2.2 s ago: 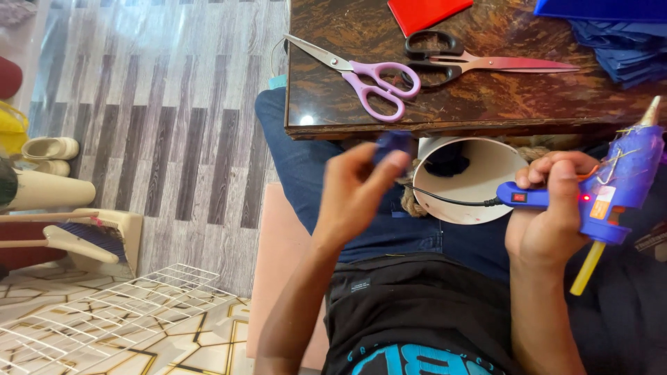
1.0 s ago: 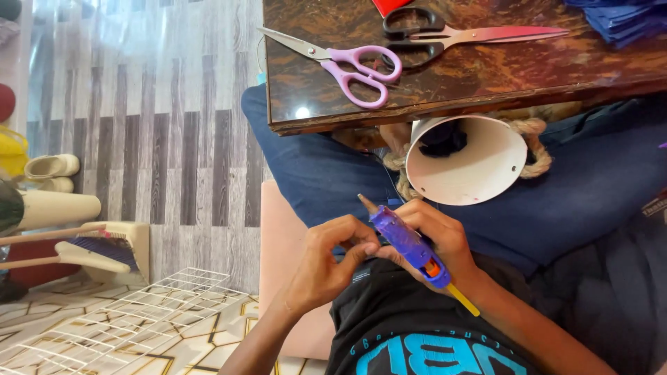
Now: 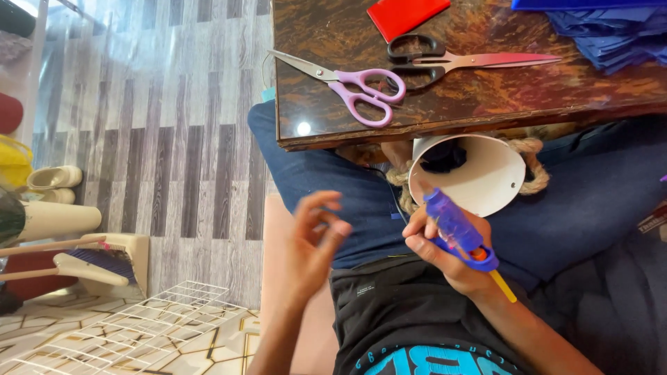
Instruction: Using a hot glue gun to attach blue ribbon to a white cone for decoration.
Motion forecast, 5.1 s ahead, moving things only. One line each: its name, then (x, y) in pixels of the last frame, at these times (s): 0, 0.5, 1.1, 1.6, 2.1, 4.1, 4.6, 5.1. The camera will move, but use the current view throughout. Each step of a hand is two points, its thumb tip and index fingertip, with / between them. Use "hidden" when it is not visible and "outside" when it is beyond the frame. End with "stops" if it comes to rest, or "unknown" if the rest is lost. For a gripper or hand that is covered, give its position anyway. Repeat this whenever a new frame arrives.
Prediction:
blue hot glue gun: (456, 228) (463, 221) (468, 220) (467, 212) (474, 214) (491, 199) (490, 203) (489, 192)
left hand: (347, 225)/(338, 199) (417, 262)/(426, 250) (417, 251)/(413, 252) (425, 248)/(417, 251) (272, 180)/(289, 213) unknown
right hand: (410, 239)/(430, 239) (425, 255)/(437, 235) (418, 247)/(438, 234) (425, 250)/(437, 231) (430, 249)/(441, 238) (444, 197)/(456, 198) stops

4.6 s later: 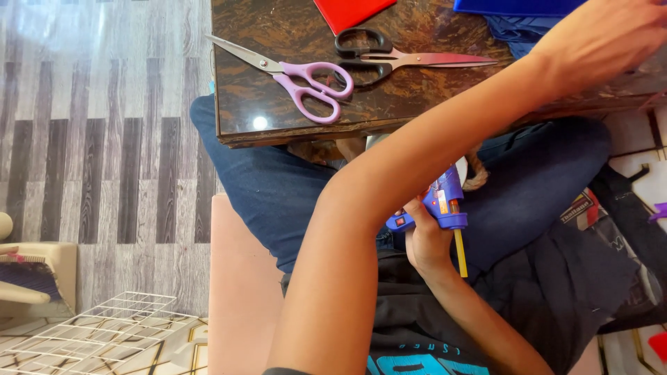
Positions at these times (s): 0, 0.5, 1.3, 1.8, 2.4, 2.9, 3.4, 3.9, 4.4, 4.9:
blue hot glue gun: (444, 198) (444, 187) (471, 189) (510, 179) (559, 263) (469, 234) (467, 230) (466, 231) (465, 232) (496, 207)
blue ribbon strip: hidden (623, 20) (399, 206) (346, 117) (409, 106) (409, 128) (409, 137) (419, 144) (421, 144) (417, 162)
left hand: (643, 40)/(638, 53) (565, 32)/(544, 26) (370, 227)/(359, 187) (325, 127)/(321, 113) (395, 102)/(399, 94) (399, 123)/(403, 118) (398, 130)/(403, 126) (408, 137)/(411, 129) (408, 137)/(411, 129) (405, 155)/(407, 145)
right hand: (402, 198)/(416, 190) (404, 195)/(413, 192) (417, 196)/(436, 185) (471, 198)/(438, 183) (508, 242)/(514, 242) (437, 221)/(443, 230) (440, 217)/(442, 236) (443, 219)/(444, 234) (439, 220)/(441, 235) (458, 204)/(452, 208)

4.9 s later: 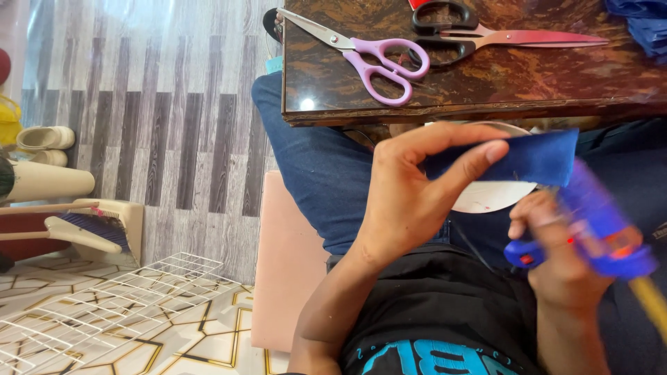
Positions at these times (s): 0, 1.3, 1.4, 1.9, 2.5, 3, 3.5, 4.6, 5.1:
blue hot glue gun: (592, 217) (624, 168) (626, 165) (628, 174) (626, 176) (627, 178) (569, 255) (554, 254) (638, 170)
blue ribbon strip: (515, 159) (492, 183) (491, 183) (487, 183) (482, 179) (482, 177) (478, 150) (475, 159) (504, 188)
left hand: (503, 151)/(504, 139) (508, 174)/(512, 169) (507, 175)/(512, 170) (519, 194)/(512, 155) (517, 194)/(513, 145) (510, 189)/(500, 125) (491, 155)/(463, 87) (496, 166)/(470, 100) (522, 197)/(513, 131)
right hand: (543, 209)/(533, 212) (541, 192)/(562, 180) (542, 189)/(565, 178) (536, 181)/(571, 180) (534, 187)/(569, 191) (539, 189)/(572, 191) (533, 238)/(535, 239) (513, 223)/(533, 250) (586, 207)/(595, 155)

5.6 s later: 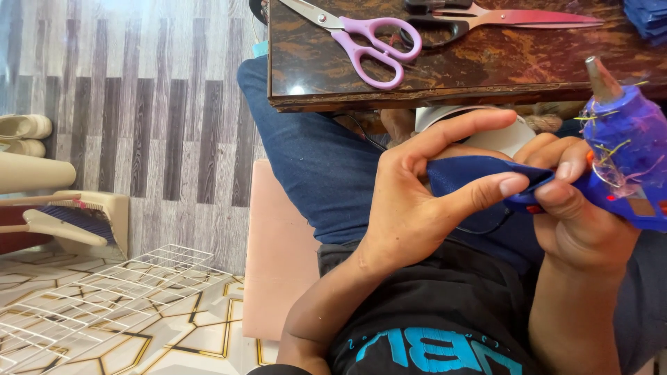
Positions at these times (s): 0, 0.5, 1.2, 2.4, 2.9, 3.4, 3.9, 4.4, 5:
blue hot glue gun: (632, 161) (634, 168) (623, 171) (536, 239) (532, 236) (526, 231) (631, 148) (653, 159) (657, 170)
blue ribbon strip: (488, 172) (487, 171) (482, 168) (484, 133) (491, 134) (486, 136) (496, 158) (518, 159) (520, 175)
left hand: (523, 184)/(509, 120) (515, 181)/(504, 122) (507, 173)/(492, 112) (465, 118)/(445, 84) (474, 124)/(452, 83) (470, 125)/(449, 83) (476, 140)/(466, 104) (475, 189)/(493, 156) (494, 200)/(498, 170)
right hand: (548, 186)/(562, 180) (539, 176)/(568, 176) (518, 172)/(562, 172) (491, 220)/(506, 230) (491, 207)/(502, 230) (489, 208)/(503, 226) (537, 166)/(569, 158) (556, 156)/(598, 157) (559, 179)/(606, 175)

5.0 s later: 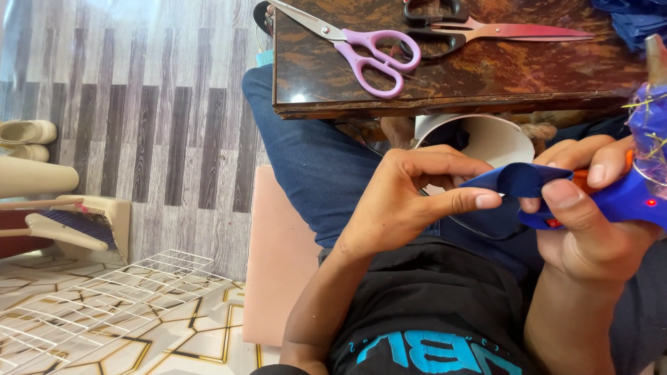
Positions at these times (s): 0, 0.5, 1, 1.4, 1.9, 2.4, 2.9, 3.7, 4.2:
blue hot glue gun: (646, 175) (645, 174) (647, 161) (637, 152) (546, 243) (540, 238) (541, 215) (603, 222) (634, 193)
blue ribbon strip: (517, 179) (518, 183) (522, 167) (519, 170) (485, 125) (497, 134) (488, 124) (531, 150) (544, 153)
left hand: (492, 203)/(495, 174) (498, 195)/(487, 199) (498, 207)/(502, 165) (495, 188)/(503, 161) (461, 142)/(458, 122) (476, 149)/(475, 132) (470, 144)/(464, 125) (499, 169)/(497, 152) (503, 179)/(503, 160)
right hand: (554, 184)/(598, 180) (549, 183)/(594, 181) (558, 167)/(598, 164) (544, 168)/(580, 163) (514, 219)/(514, 243) (504, 210)/(512, 230) (508, 194)/(513, 208) (500, 197)/(550, 195) (525, 186)/(580, 184)

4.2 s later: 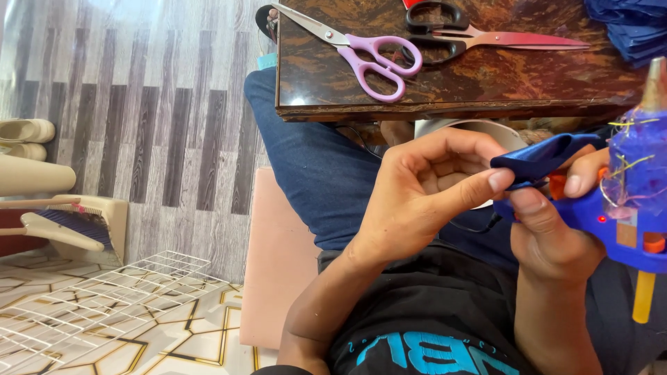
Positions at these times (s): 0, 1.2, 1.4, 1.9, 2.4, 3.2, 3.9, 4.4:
blue hot glue gun: (628, 198) (637, 208) (637, 210) (638, 189) (637, 226) (634, 181) (612, 226) (635, 190)
blue ribbon strip: (542, 158) (556, 168) (554, 166) (522, 142) (462, 136) (490, 140) (462, 157) hidden
left hand: (503, 182)/(503, 164) (517, 198)/(515, 147) (517, 201)/(513, 145) (497, 180)/(486, 126) (441, 151)/(433, 123) (457, 159)/(455, 126) (456, 161)/(451, 139) (531, 186)/(552, 169)
right hand: (523, 191)/(577, 189) (542, 183)/(619, 187) (536, 178)/(614, 192) (567, 187)/(603, 172) (647, 205)/outside (550, 177)/(580, 178) (631, 209)/(650, 210) (556, 192)/(582, 186)

